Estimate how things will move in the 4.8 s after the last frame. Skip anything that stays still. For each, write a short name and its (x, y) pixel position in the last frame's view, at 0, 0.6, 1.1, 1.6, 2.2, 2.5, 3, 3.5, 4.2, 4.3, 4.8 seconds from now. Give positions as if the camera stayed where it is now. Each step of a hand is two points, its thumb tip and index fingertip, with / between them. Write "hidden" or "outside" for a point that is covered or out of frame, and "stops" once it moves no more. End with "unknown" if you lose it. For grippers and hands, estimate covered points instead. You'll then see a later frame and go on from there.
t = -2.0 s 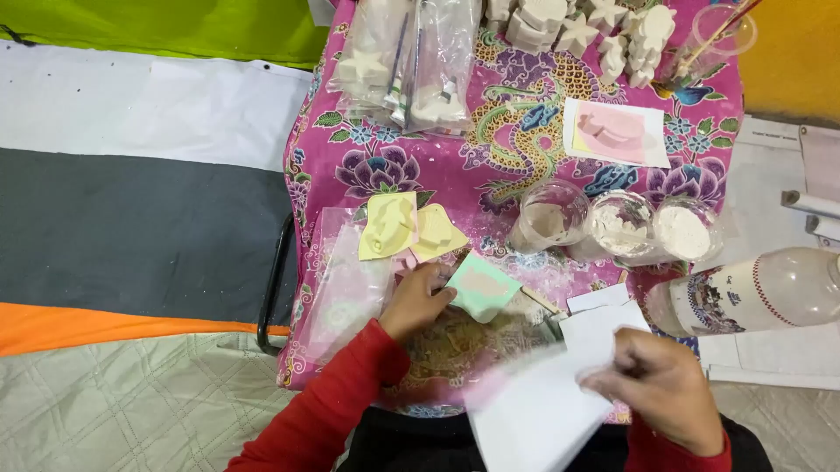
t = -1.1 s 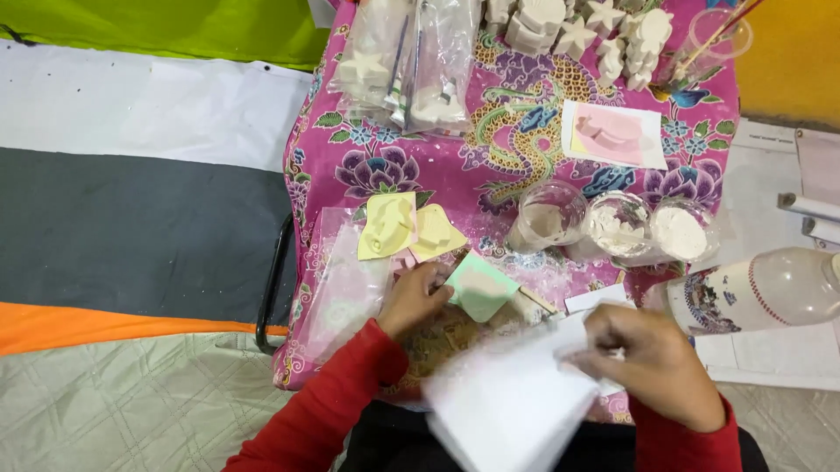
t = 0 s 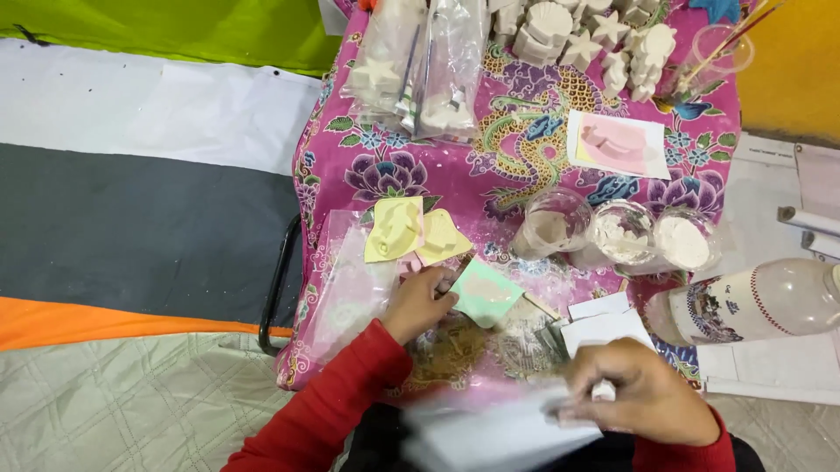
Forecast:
white paper card: (499, 430) (493, 443) (555, 312) (486, 384) (484, 374) (491, 342) (504, 369) (509, 289) (526, 410) (533, 300) (510, 402)
left hand: (452, 299)/(452, 282) (454, 299)/(456, 279) (455, 300)/(455, 279) (455, 300)/(453, 279) (458, 300)/(455, 287) (468, 272)/(450, 269) (462, 300)/(461, 278) (453, 307)/(450, 299) (458, 292)/(452, 277) stops
right hand: (562, 423)/(579, 413) (551, 449)/(576, 435) (575, 332)/(582, 327) (542, 360)/(553, 359) (545, 336)/(559, 338) (551, 308)/(561, 306) (564, 304)/(586, 302) (563, 275)/(571, 270) (579, 373)/(598, 353) (605, 310)/(589, 298) (594, 387)/(573, 369)

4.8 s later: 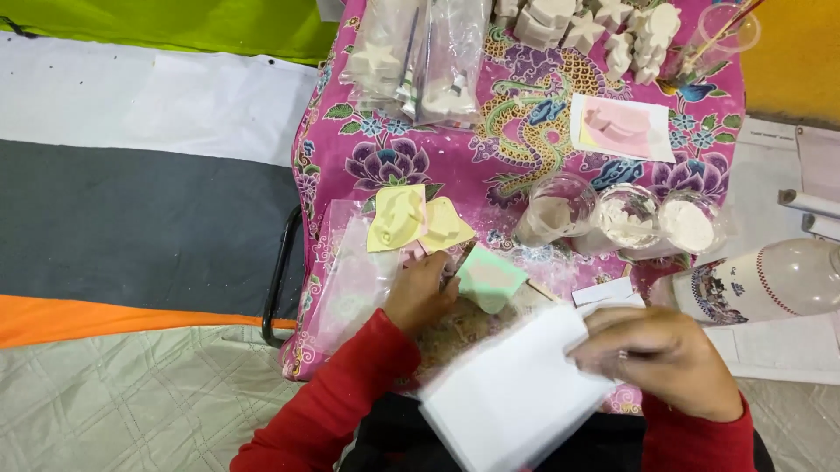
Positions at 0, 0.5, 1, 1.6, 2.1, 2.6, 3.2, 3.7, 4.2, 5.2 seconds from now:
white paper card: (514, 391) (534, 309) (507, 304) (526, 374) (519, 324) (527, 305) (518, 349) (531, 323) (518, 328) (517, 388)
left hand: (455, 283)/(449, 274) (450, 285)/(448, 278) (431, 312)/(444, 261) (445, 266)/(436, 271) (443, 270)/(443, 273) (450, 272)/(445, 278) stops
right hand: (598, 375)/(578, 357) (584, 338)/(561, 310) (573, 326)/(557, 296) (603, 352)/(590, 330) (591, 344)/(573, 320) (590, 318)/(580, 299) (584, 345)/(574, 320) (608, 351)/(591, 319) (592, 338)/(577, 307) (590, 365)/(582, 343)

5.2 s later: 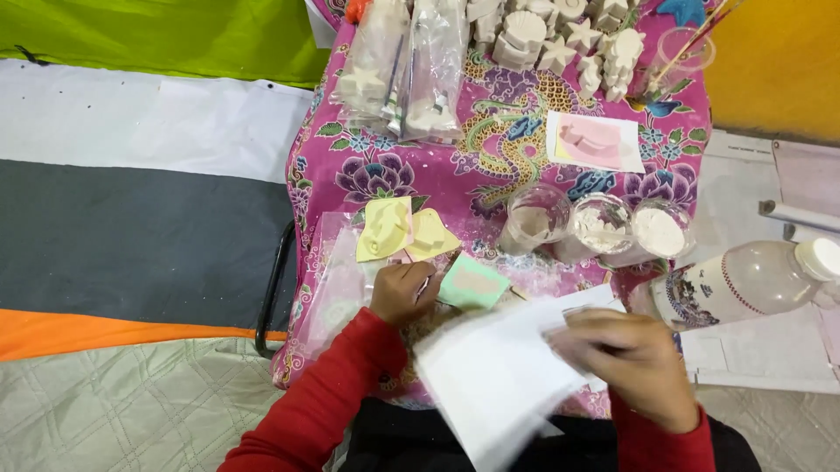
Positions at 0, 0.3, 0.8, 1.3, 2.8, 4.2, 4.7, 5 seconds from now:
white paper card: (499, 378) (521, 401) (557, 303) (620, 296) (618, 281) (618, 286) (581, 295) (581, 295)
white paper card with a faint stain: hidden hidden hidden hidden (619, 333) (687, 405) (645, 380) (571, 354)
left hand: (436, 272)/(435, 274) (438, 272)/(433, 273) (439, 271)/(435, 269) (444, 274)/(442, 259) (581, 314)/(597, 294) (572, 306)/(590, 295) (578, 305)/(594, 302) (507, 299)/(533, 301)
right hand: (566, 354)/(557, 333) (571, 378)/(572, 361) (606, 319)/(604, 298) (659, 340)/(662, 319) (641, 313)/(643, 303) (743, 425)/(746, 404) (718, 419)/(732, 411) (610, 417)/(621, 405)

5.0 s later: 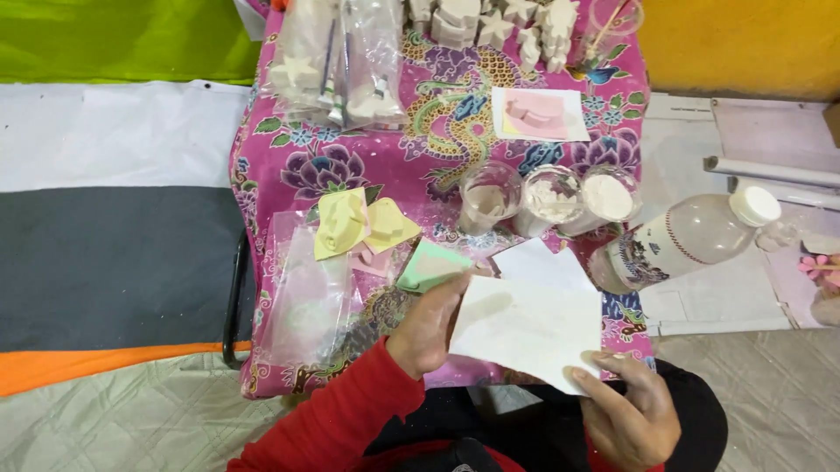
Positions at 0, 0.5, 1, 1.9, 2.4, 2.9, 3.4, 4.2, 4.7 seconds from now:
white paper card with a faint stain: (528, 328) (501, 318) (480, 345) (440, 261) (442, 264) (439, 263) stops
left hand: (465, 281)/(491, 280) (461, 314)/(471, 269) (399, 301)/(423, 289) (404, 247)/(406, 223) (402, 247)/(406, 223) (396, 240)/(396, 216) (386, 277)/(384, 259) (372, 272)/(370, 261) (378, 276)/(377, 262)
right hand: (570, 384)/(578, 372) (573, 346)/(556, 284) (502, 361)/(508, 357) (471, 267)/(476, 246) (468, 271)/(476, 251) (472, 265)/(484, 249) (457, 323)/(453, 315) (440, 314)/(427, 300) (442, 312)/(429, 303)

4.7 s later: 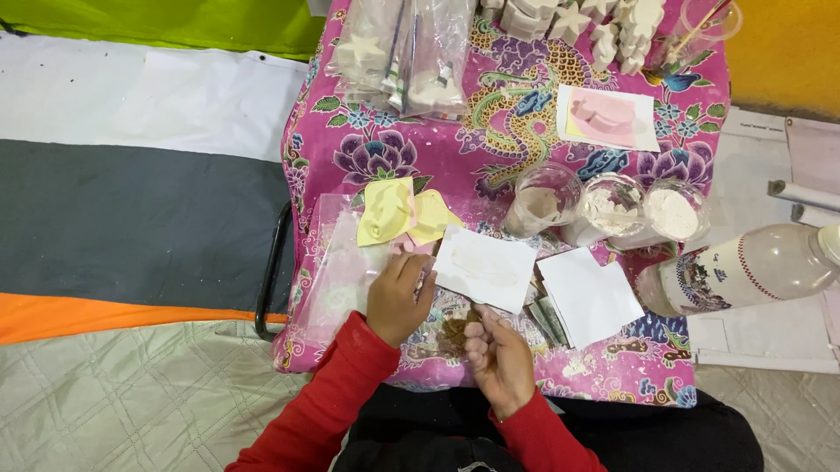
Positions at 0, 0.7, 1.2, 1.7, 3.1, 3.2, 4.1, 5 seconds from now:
left hand: (430, 273)/(431, 259) outside/(508, 471) unknown
right hand: (489, 316)/(476, 304) (507, 294)/(504, 263) (464, 310)/(463, 250) (468, 308)/(471, 249) (468, 309)/(473, 255) (469, 308)/(474, 255) (492, 303)/(486, 308) (501, 306)/(497, 309)

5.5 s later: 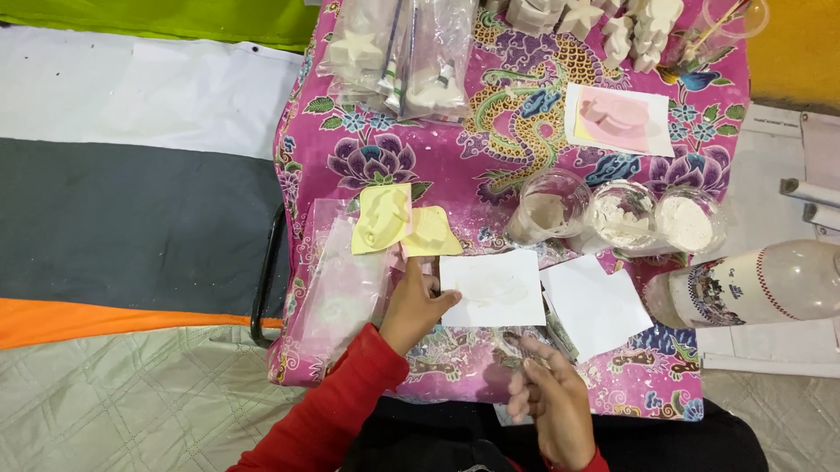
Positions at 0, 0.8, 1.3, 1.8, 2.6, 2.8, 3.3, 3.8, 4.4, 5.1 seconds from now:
left hand: (456, 295)/(426, 266) (445, 297)/(427, 265) (443, 295)/(426, 265) (443, 293)/(426, 262) (445, 291)/(432, 292) (446, 290)/(427, 303) (435, 285)/(429, 298) stops
right hand: (529, 364)/(518, 339) (475, 333)/(497, 280) (540, 346)/(555, 304) (496, 338)/(529, 283) (448, 335)/(457, 284) (447, 336)/(455, 284) (441, 338)/(451, 284) (439, 342)/(449, 289) (446, 330)/(462, 278) (454, 329)/(482, 277)

